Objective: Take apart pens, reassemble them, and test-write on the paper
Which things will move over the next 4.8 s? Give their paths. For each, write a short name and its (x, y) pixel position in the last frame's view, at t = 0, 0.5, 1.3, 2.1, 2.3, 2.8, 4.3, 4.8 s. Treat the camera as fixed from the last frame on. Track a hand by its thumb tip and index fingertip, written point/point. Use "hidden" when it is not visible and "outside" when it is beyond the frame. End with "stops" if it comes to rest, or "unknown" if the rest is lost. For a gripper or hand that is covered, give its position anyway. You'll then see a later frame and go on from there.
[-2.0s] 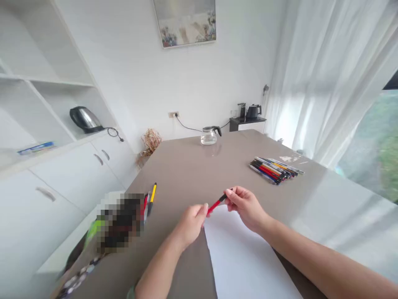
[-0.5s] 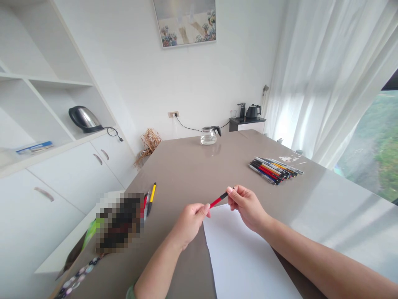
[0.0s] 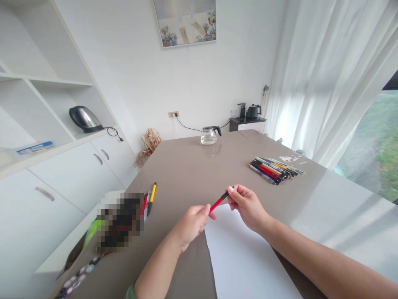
red and black pen: (217, 203) (217, 201) (218, 201) (195, 197) (197, 201) (247, 190) (258, 187) (235, 195)
left hand: (208, 205)/(214, 219) (208, 203)/(214, 214) (211, 206)/(214, 215) (201, 200)/(203, 199) (206, 204)/(208, 201) (239, 268)/(241, 239) outside/(256, 257) outside/(256, 258)
right hand: (232, 189)/(232, 198) (233, 188)/(236, 198) (233, 188)/(237, 199) (219, 210)/(220, 209) (218, 209)/(218, 210) (253, 169)/(250, 172) (259, 167)/(255, 166) (224, 201)/(227, 199)

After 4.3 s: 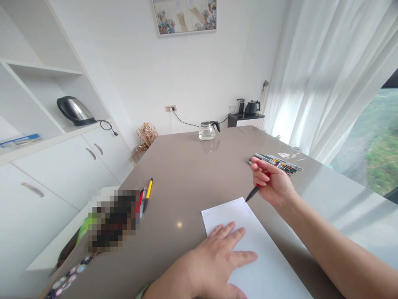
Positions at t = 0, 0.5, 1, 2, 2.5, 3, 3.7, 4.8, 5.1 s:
red and black pen: (259, 184) (235, 192) (235, 199) (234, 199) (234, 199) (239, 192) (249, 177) (274, 176) (274, 176)
right hand: (261, 162)/(256, 161) (224, 198)/(227, 196) (223, 207)/(220, 209) (223, 207)/(221, 209) (223, 208)/(220, 210) (224, 196)/(222, 198) (254, 166)/(248, 171) (298, 157)/(285, 179) (299, 157)/(285, 179)

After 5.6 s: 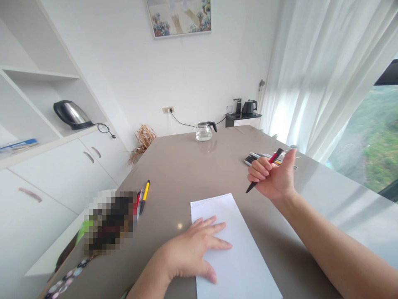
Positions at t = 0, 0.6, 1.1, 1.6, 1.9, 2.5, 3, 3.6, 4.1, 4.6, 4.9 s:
red and black pen: (265, 169) (269, 148) hidden hidden hidden hidden hidden hidden hidden hidden hidden
yellow pen barrel: (146, 190) (146, 190) (146, 190) (146, 190) (146, 190) (146, 190) (146, 187) (159, 187) (218, 193) (215, 190) (210, 195)
black pen grip section: (142, 208) (142, 208) (142, 208) (142, 208) (142, 208) (142, 208) hidden hidden hidden (197, 189) (192, 189)
right hand: (288, 152)/(271, 170) (275, 158)/(276, 156) (267, 167)/(267, 168) (265, 170)/(266, 173) (257, 169)/(257, 169) (223, 197)/(223, 203) (224, 198)/(224, 204) (223, 198)/(224, 203) (230, 183)/(224, 183) (229, 189)/(227, 197) (223, 199)/(226, 211)

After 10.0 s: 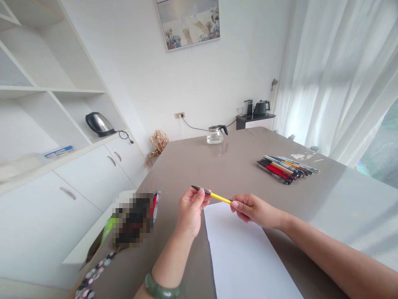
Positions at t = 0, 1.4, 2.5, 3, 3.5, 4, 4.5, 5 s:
yellow pen barrel: (222, 199) (223, 211) (227, 198) (227, 198) (226, 206) (225, 217) stops
black pen grip section: (201, 190) (195, 189) (191, 194) (192, 195) (192, 197) (192, 197) hidden hidden
thin pen ink refill: hidden (209, 201) (214, 182) (214, 183) (217, 183) (216, 189) (213, 197) (210, 199)
small metal pen spring: hidden hidden (210, 177) (210, 179) (215, 177) (214, 184) (210, 191) (202, 189)
left hand: (202, 191)/(204, 190) (193, 190)/(197, 186) (195, 194)/(190, 200) (195, 196)/(190, 202) (219, 198)/(219, 190) (220, 198)/(223, 198) (208, 194)/(210, 193) (203, 192)/(204, 190)
right hand: (235, 203)/(237, 215) (233, 215)/(229, 216) (235, 206)/(232, 207) (235, 207)/(231, 207) (232, 216)/(229, 214) (231, 226)/(229, 225) (233, 230)/(230, 229) (234, 231)/(230, 230)

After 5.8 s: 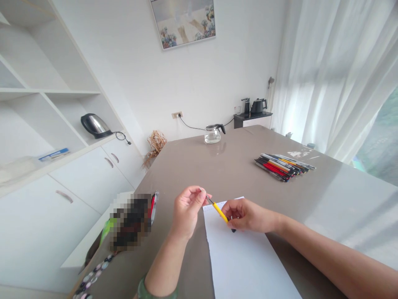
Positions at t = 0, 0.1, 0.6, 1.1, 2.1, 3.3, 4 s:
yellow pen barrel: (222, 214) (222, 215) (222, 216) (223, 217) (228, 205) (225, 206) (232, 197)
thin pen ink refill: (210, 200) (210, 200) (208, 200) (207, 201) (217, 185) (213, 185) (213, 194)
left hand: (205, 193)/(204, 192) (204, 192)/(203, 191) (197, 192)/(197, 189) (193, 190)/(195, 186) (206, 192)/(203, 197) (217, 188)/(219, 189) (215, 185)/(211, 190)
right hand: (233, 226)/(226, 222) (233, 226)/(226, 223) (233, 227)/(227, 224) (233, 227)/(227, 225) (234, 215)/(230, 214) (232, 215)/(228, 215) (238, 205)/(234, 205)

